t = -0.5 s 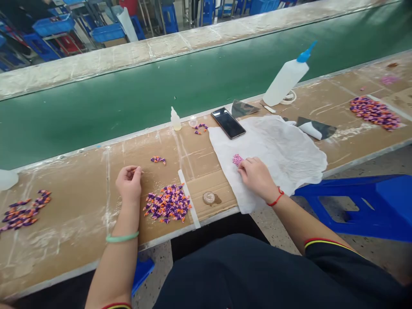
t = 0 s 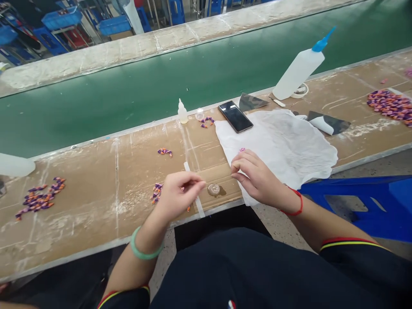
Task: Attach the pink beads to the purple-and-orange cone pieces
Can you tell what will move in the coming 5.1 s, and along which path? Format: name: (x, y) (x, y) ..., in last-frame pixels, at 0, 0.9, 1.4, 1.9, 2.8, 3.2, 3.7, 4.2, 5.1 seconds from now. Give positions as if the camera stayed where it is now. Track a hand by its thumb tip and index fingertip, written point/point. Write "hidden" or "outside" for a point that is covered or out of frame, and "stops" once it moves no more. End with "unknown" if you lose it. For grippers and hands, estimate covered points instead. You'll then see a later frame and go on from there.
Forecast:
purple-and-orange cone piece: (185, 186) (216, 191) (223, 193) (213, 193) (196, 192) (195, 191) (208, 191) (184, 209) (184, 216)
left hand: (200, 182)/(200, 187) (220, 190)/(216, 196) (235, 188)/(216, 197) unknown
right hand: (233, 172)/(236, 178) (224, 186)/(229, 193) (226, 188)/(227, 196) (222, 185)/(227, 186) (219, 185)/(222, 186) (218, 184)/(221, 186) (224, 186)/(227, 192) (221, 188)/(222, 190) (214, 195)/(219, 198)

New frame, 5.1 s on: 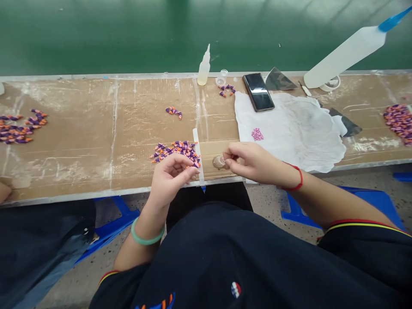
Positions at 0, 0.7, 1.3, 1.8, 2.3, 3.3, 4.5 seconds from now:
purple-and-orange cone piece: (194, 174) (224, 178) (228, 180) (230, 178) (228, 175) hidden hidden
left hand: (202, 169)/(192, 167) (231, 184)/(218, 181) (235, 186)/(224, 181) (240, 186)/(222, 182) (239, 182)/(221, 179) (179, 142)/(177, 142) (198, 140)/(188, 139)
right hand: (225, 162)/(230, 166) (232, 177)/(240, 183) (236, 178)/(242, 186) (238, 179)/(242, 187) (235, 176)/(239, 185) (258, 142)/(255, 144) (273, 138)/(270, 139)

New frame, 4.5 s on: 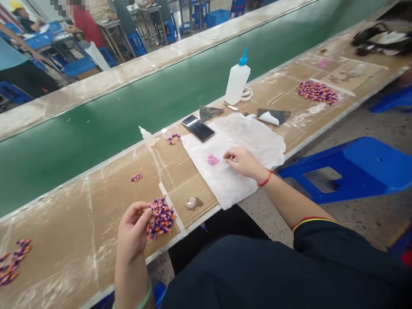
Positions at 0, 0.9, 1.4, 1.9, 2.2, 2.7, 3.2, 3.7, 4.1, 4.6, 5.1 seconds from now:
purple-and-orange cone piece: (151, 212) (154, 219) (192, 216) (199, 218) (200, 217) (194, 209) (191, 207) (189, 206) (196, 212) (186, 214) (189, 215)
left hand: (151, 209)/(148, 208) (156, 217)/(159, 216) (188, 212)/(186, 193) (200, 211)/(199, 188) (201, 208)/(200, 191) (198, 199)/(197, 199) (196, 197)/(195, 202) (205, 204)/(198, 210) (203, 202)/(198, 211) (198, 207)/(199, 217) (192, 207)/(190, 214)
right hand: (227, 160)/(225, 161) (219, 160)/(220, 165) (203, 178)/(207, 182) (197, 191)/(201, 197) (199, 189)/(201, 194) (194, 196)/(197, 199) (192, 195)/(196, 196) (204, 198)/(210, 205) (204, 199)/(206, 208) (203, 201)/(206, 207) (198, 207)/(204, 211)

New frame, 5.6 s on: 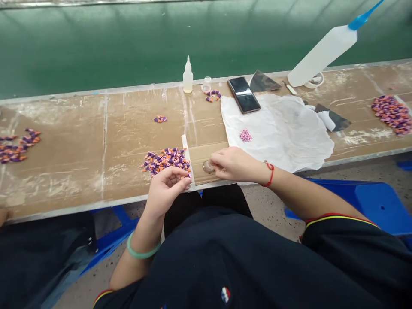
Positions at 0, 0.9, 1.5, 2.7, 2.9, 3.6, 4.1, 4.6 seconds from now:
purple-and-orange cone piece: (187, 179) (196, 180) (203, 183) (206, 179) (200, 173) hidden hidden hidden
purple-and-orange cone piece: hidden hidden hidden hidden hidden (158, 120) (154, 123) (174, 139)
tiny pink bead: hidden (199, 178) (205, 180) (207, 177) (203, 170) hidden hidden hidden
left hand: (196, 178)/(187, 177) (201, 184)/(195, 183) (206, 189)/(201, 186) (211, 183)/(202, 180) (206, 176)/(199, 172) (155, 123)/(158, 123) (156, 127)/(161, 127) (177, 136)/(172, 138)
right hand: (214, 167)/(219, 170) (206, 178)/(215, 178) (212, 181)/(214, 187) (212, 179)/(215, 187) (220, 162)/(218, 164) (250, 135)/(247, 140) (261, 135)/(259, 137) (249, 143)/(246, 145)

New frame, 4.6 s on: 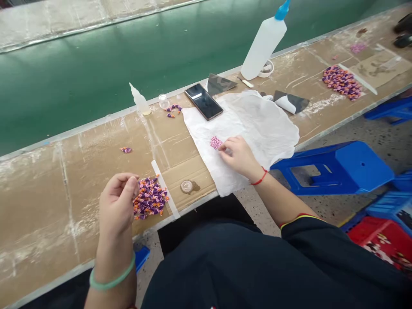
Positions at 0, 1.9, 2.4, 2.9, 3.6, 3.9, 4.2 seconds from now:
purple-and-orange cone piece: (136, 180) hidden hidden hidden hidden (168, 223) (169, 226)
left hand: (138, 177)/(135, 178) (186, 220)/(189, 194) (188, 213)/(194, 206) (181, 231)/(183, 224) (183, 218)/(181, 220) (182, 217)/(180, 223) (179, 221)/(183, 228)

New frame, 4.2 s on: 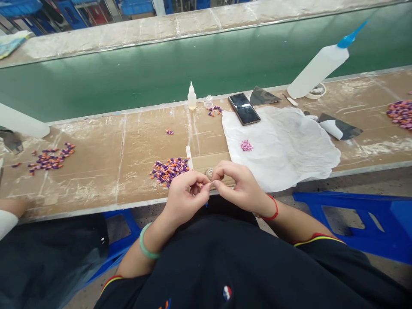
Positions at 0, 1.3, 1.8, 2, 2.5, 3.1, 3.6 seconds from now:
purple-and-orange cone piece: (198, 186) (188, 188) (195, 187) (196, 187) (197, 188) (194, 187) hidden
left hand: (207, 184)/(208, 191) (194, 189)/(191, 188) (198, 192)/(195, 189) (200, 192)/(195, 189) (202, 192)/(197, 190) (197, 191)/(193, 190) unknown
right hand: (215, 181)/(219, 187) (212, 174)/(217, 178) (198, 186)/(207, 187) (200, 188)/(208, 190) (203, 188)/(206, 191) (203, 189)/(205, 194) unknown

